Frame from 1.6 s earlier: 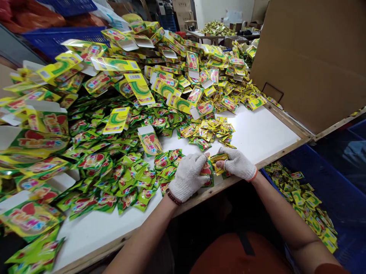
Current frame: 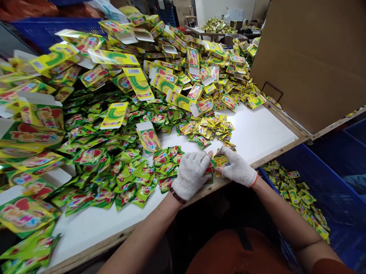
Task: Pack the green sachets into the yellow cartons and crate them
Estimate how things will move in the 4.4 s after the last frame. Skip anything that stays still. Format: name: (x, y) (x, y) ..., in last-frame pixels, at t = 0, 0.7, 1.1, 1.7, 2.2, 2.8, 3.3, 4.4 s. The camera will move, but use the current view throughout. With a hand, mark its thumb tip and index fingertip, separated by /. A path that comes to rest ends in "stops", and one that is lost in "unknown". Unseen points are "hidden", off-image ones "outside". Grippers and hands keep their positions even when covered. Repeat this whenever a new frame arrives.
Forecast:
yellow carton: (209, 169) (205, 166) (205, 165) (201, 161) (200, 161) (192, 156) (183, 154) (205, 168)
green sachet: hidden (214, 155) (214, 155) (232, 149) (258, 144) (263, 146) stops
bunch of yellow sachets: (220, 161) (224, 159) (225, 162) (225, 162) (225, 162) (221, 158) (201, 173) (214, 166)
left hand: (205, 170)/(211, 153) (204, 168)/(206, 150) (204, 167)/(205, 149) (199, 164)/(200, 148) (200, 164)/(201, 147) (193, 160)/(189, 144) (187, 158)/(179, 142) (203, 171)/(208, 153)
right hand: (215, 169)/(215, 157) (224, 159)/(224, 147) (225, 154)/(223, 154) (229, 150)/(232, 153) (258, 143)/(256, 144) (226, 165)/(227, 153) (208, 174)/(211, 169) (219, 159)/(217, 163)

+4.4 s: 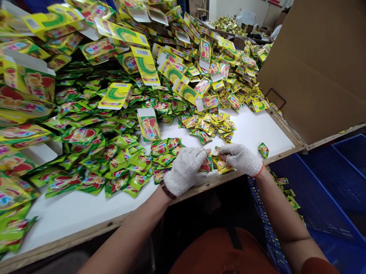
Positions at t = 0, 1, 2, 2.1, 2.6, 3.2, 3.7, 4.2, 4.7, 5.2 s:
yellow carton: (205, 164) (207, 165) (207, 164) (208, 160) (214, 164) (205, 168) (203, 169) (203, 171) (204, 171) (206, 175)
left hand: (202, 167)/(210, 150) (205, 167)/(212, 150) (209, 164)/(212, 144) (209, 163)/(209, 140) (213, 164)/(211, 145) (204, 165)/(197, 155) (202, 161)/(196, 147) (201, 165)/(201, 162) (200, 165)/(201, 164) (198, 180)/(204, 175)
right hand: (221, 157)/(218, 161) (218, 163)/(216, 154) (211, 159)/(208, 158) (211, 160)/(208, 154) (216, 160)/(213, 161) (210, 164)/(208, 155) (208, 159)/(206, 155) (207, 161)/(205, 159) (211, 163)/(206, 166) (212, 177)/(205, 172)

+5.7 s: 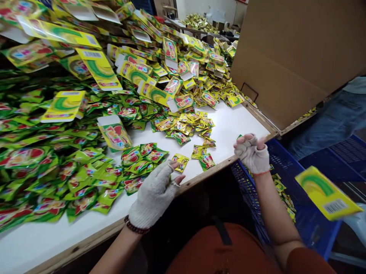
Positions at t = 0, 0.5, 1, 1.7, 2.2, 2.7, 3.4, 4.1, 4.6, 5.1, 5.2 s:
green sachet: (240, 140) (224, 146) hidden hidden hidden hidden hidden hidden hidden hidden hidden
light green sachet: (180, 162) (181, 160) (120, 233) hidden hidden hidden hidden hidden hidden hidden hidden
bunch of yellow sachets: hidden hidden (177, 164) (177, 164) (177, 164) (181, 161) (170, 170) (167, 163) (174, 160) (173, 163) (178, 158)
left hand: (178, 177)/(178, 165) (190, 178)/(187, 167) (87, 240)/(91, 239) (50, 198)/(60, 198) (141, 167)/(134, 166) (147, 165)/(154, 156) (148, 166)/(145, 166) (161, 157)/(154, 155) (157, 162)/(153, 162) (168, 163)/(167, 162) (159, 155)/(161, 153)
right hand: (253, 138)/(236, 136) (225, 146)/(221, 144) (189, 162)/(190, 159) (180, 176)/(184, 179) (181, 178)/(181, 179) (183, 162)/(178, 157) (170, 170)/(173, 170) (169, 160)/(173, 151) (177, 160)/(188, 159) (172, 162)/(175, 156) (173, 159)/(176, 156)

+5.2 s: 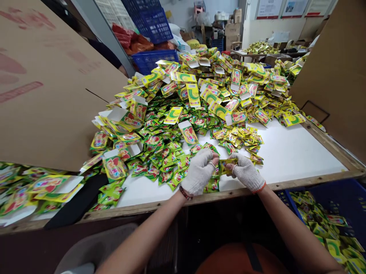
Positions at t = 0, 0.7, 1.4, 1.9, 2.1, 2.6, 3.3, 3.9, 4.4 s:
yellow carton: (188, 133) (199, 139) (218, 170) (223, 170) (221, 168) (224, 168) (223, 178) stops
left hand: (216, 158)/(217, 157) (203, 151)/(198, 130) (218, 175)/(220, 161) (220, 174)/(224, 159) (219, 174)/(223, 158) (227, 170)/(226, 157) (224, 170)/(221, 163) (221, 168)/(221, 171) (221, 166)/(220, 170)
right hand: (225, 165)/(227, 163) (232, 160)/(234, 159) (230, 165)/(230, 166) (230, 166)/(230, 168) (232, 166)/(233, 168) (232, 172)/(232, 176) (228, 169)/(226, 166) (224, 169)/(222, 170) (226, 167)/(226, 173)

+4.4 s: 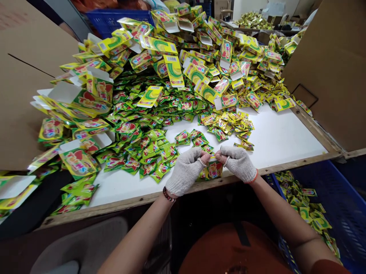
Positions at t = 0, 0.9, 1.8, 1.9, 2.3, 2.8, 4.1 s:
yellow carton: (212, 167) outside hidden hidden hidden hidden hidden
yellow carton: (78, 161) (78, 161) (78, 161) (78, 161) (78, 161) (64, 166) (206, 166)
bunch of yellow sachets: hidden (239, 151) (227, 152) (226, 153) (216, 153) (215, 157) (221, 157)
left hand: (209, 155)/(208, 159) (212, 139)/(211, 141) (221, 149)/(218, 149) (220, 151)/(217, 150) (215, 153)/(211, 148) (97, 154)/(65, 155) (203, 171)/(206, 157)
right hand: (215, 156)/(215, 162) (266, 139)/(253, 143) (226, 152)/(231, 153) (225, 153)/(229, 154) (215, 151)/(214, 146) (211, 156)/(212, 153) (218, 155)/(218, 156)

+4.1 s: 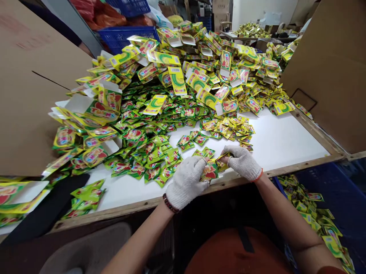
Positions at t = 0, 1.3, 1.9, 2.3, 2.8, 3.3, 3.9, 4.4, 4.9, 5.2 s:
yellow carton: (208, 170) (221, 166) (223, 170) (225, 170) (301, 170) (290, 162) (277, 152) (277, 152) (277, 152) (269, 151)
bunch of yellow sachets: hidden hidden hidden hidden (246, 147) (246, 147) (246, 146) (221, 155) (223, 166) (214, 161)
left hand: (206, 175)/(208, 161) (217, 167)/(217, 160) (218, 161)/(218, 163) (217, 168)/(222, 165) (204, 156)/(202, 150) (202, 155)/(198, 156) (209, 162)/(204, 162) (223, 161)/(219, 154) (229, 167)/(222, 164) (218, 160)/(215, 162)
right hand: (220, 159)/(219, 160) (225, 159)/(225, 160) (223, 158)/(221, 161) (225, 163)/(223, 166) (261, 143)/(248, 152) (258, 145)/(254, 149) (248, 150)/(247, 146) (228, 160)/(231, 159) (229, 161)/(230, 163) (264, 155)/(264, 142)

